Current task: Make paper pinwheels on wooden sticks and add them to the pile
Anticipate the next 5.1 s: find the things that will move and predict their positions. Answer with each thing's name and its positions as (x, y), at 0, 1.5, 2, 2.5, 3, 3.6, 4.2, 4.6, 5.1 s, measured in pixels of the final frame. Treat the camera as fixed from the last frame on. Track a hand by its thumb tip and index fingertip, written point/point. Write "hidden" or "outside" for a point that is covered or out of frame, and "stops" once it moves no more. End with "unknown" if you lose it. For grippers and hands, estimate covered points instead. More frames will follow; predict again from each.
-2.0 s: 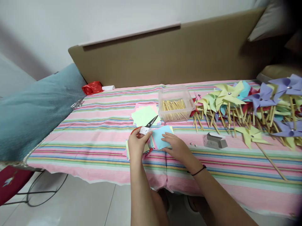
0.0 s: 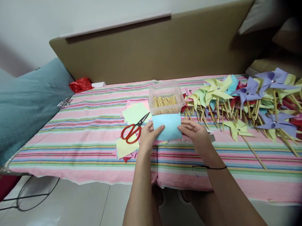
light blue pinwheel paper: (167, 127) (168, 128) (169, 129) (168, 129) (168, 128) (166, 130) (170, 132) stops
left hand: (166, 125)/(163, 121) (168, 128)/(165, 124) (170, 127)/(167, 125) (169, 127)/(167, 125) (165, 124)/(167, 127) (169, 128)/(165, 124) (172, 131)/(169, 130) stops
right hand: (179, 126)/(179, 124) (178, 133)/(178, 133) (176, 128)/(179, 132) (178, 126)/(183, 120) (179, 126)/(174, 124) (179, 125)/(175, 118) (172, 130)/(179, 121) stops

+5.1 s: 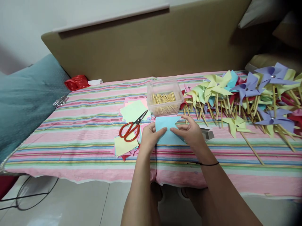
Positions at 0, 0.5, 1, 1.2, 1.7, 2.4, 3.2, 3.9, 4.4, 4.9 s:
left hand: (170, 128)/(167, 126) (170, 128)/(166, 125) (168, 128)/(159, 122) (168, 129)/(158, 122) (165, 125)/(161, 122) (171, 128)/(170, 127) (171, 134)/(166, 121) (170, 127)/(171, 124) (169, 126)/(169, 124) (169, 128)/(165, 122)

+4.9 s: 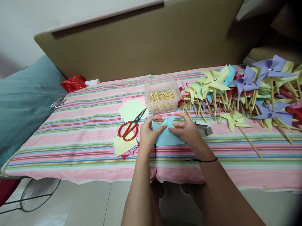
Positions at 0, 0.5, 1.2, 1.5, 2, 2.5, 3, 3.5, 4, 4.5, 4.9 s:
light blue pinwheel paper: (168, 131) (167, 130) (168, 131) (168, 132) (164, 123) (170, 123) (168, 128) (164, 125) (163, 125) (163, 125) (166, 125)
left hand: (167, 125)/(163, 120) (168, 127)/(161, 119) (168, 126)/(159, 119) (166, 129)/(160, 120) (161, 122)/(150, 120) (168, 124)/(158, 119) (168, 127)/(156, 119) (163, 124)/(149, 121) (162, 123)/(148, 122) (163, 123)/(149, 121) (165, 124)/(150, 121)
right hand: (169, 129)/(175, 115) (168, 128)/(175, 115) (169, 128)/(175, 115) (169, 129)/(175, 117) (175, 116)/(178, 111) (170, 122)/(180, 111) (168, 127)/(176, 114) (173, 120)/(177, 118) (171, 123)/(167, 124) (168, 125)/(166, 125) (168, 123)/(176, 115)

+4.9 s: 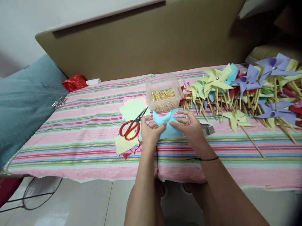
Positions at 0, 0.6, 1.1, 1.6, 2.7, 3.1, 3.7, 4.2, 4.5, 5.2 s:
light blue pinwheel paper: (168, 124) (168, 124) (168, 123) (169, 122) (158, 118) (157, 118) (161, 117) (165, 118) (167, 119) (170, 120)
left hand: (167, 123)/(152, 120) (169, 123)/(153, 119) (169, 122)/(153, 120) (171, 122)/(156, 117) (157, 118)/(145, 119) (156, 117)/(144, 119) (161, 118)/(147, 118) (165, 119)/(150, 119) (167, 119)/(152, 118) (172, 120)/(155, 118)
right hand: (170, 122)/(177, 114) (171, 122)/(174, 119) (170, 122)/(174, 119) (171, 121)/(177, 117) (181, 114)/(178, 116) (170, 120)/(166, 121) (170, 121)/(169, 121) (169, 122)/(169, 120) (170, 122)/(171, 118) (172, 120)/(178, 116)

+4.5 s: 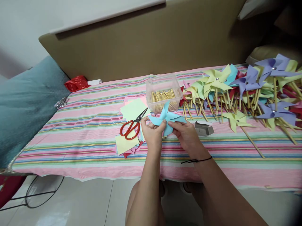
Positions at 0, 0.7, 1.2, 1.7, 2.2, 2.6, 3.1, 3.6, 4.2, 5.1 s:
light blue pinwheel paper: (167, 119) (170, 120) (172, 124) (170, 128) (158, 120) (158, 120) (159, 120) (159, 120) (162, 121) (164, 121)
silver thumbtack: hidden hidden hidden hidden hidden (177, 129) (177, 122) (181, 117) (172, 120) (167, 122)
left hand: (167, 119)/(152, 118) (171, 120)/(155, 119) (170, 123)/(157, 118) (170, 128)/(156, 119) (156, 122)/(142, 119) (156, 122)/(142, 119) (157, 121)/(143, 119) (158, 121)/(143, 119) (162, 122)/(147, 119) (166, 123)/(150, 118)
right hand: (169, 122)/(171, 118) (172, 120)/(177, 116) (171, 124)/(181, 115) (170, 127)/(177, 116) (184, 132)/(179, 129) (179, 129)/(178, 123) (176, 121)/(183, 114) (180, 117)/(181, 118) (173, 121)/(174, 120) (169, 123)/(169, 123)

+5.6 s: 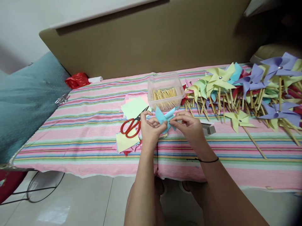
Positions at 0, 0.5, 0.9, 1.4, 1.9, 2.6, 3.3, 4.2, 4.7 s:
light blue pinwheel paper: (166, 119) (168, 121) (169, 122) (169, 123) (170, 124) (169, 122) (156, 118) (139, 119) (136, 121)
left hand: (168, 121)/(152, 116) (169, 123)/(154, 117) (169, 123)/(156, 116) (169, 125)/(158, 115) (171, 126)/(158, 117) (170, 123)/(157, 115) (156, 119)/(142, 113) (137, 119)/(129, 117) (136, 118)/(128, 115)
right hand: (170, 122)/(171, 122) (170, 122)/(177, 118) (172, 123)/(180, 112) (171, 124)/(180, 111) (171, 125)/(183, 112) (173, 122)/(183, 109) (180, 114)/(185, 107) (161, 97)/(164, 96) (162, 79)/(161, 82)

